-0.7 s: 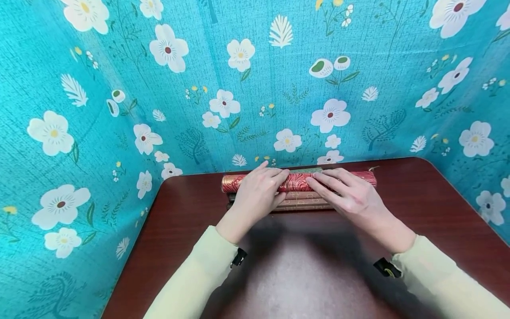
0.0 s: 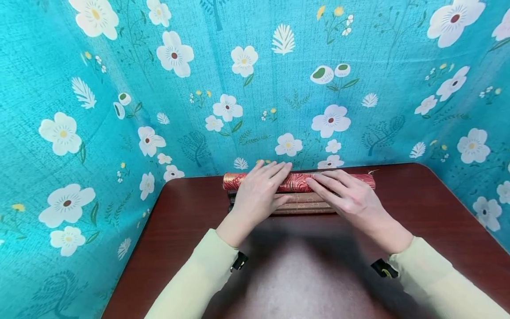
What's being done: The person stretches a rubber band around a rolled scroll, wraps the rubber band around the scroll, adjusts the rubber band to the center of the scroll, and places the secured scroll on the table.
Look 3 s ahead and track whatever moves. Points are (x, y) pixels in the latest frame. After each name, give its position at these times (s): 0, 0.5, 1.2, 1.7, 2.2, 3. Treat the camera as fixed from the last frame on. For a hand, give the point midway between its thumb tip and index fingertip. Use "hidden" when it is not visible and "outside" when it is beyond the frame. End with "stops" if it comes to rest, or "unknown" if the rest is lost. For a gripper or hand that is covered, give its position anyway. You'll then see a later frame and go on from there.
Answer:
red and gold rolled scroll: (299, 183) (298, 185) (293, 187) (298, 185) (293, 202) (285, 223)
thin rubber band: (290, 183) (291, 185) (293, 186) (294, 186) (287, 202) (282, 223)
left hand: (297, 182) (295, 189) (304, 185) (285, 187) (266, 201) (249, 218)
right hand: (318, 183) (317, 186) (311, 187) (316, 187) (314, 205) (309, 224)

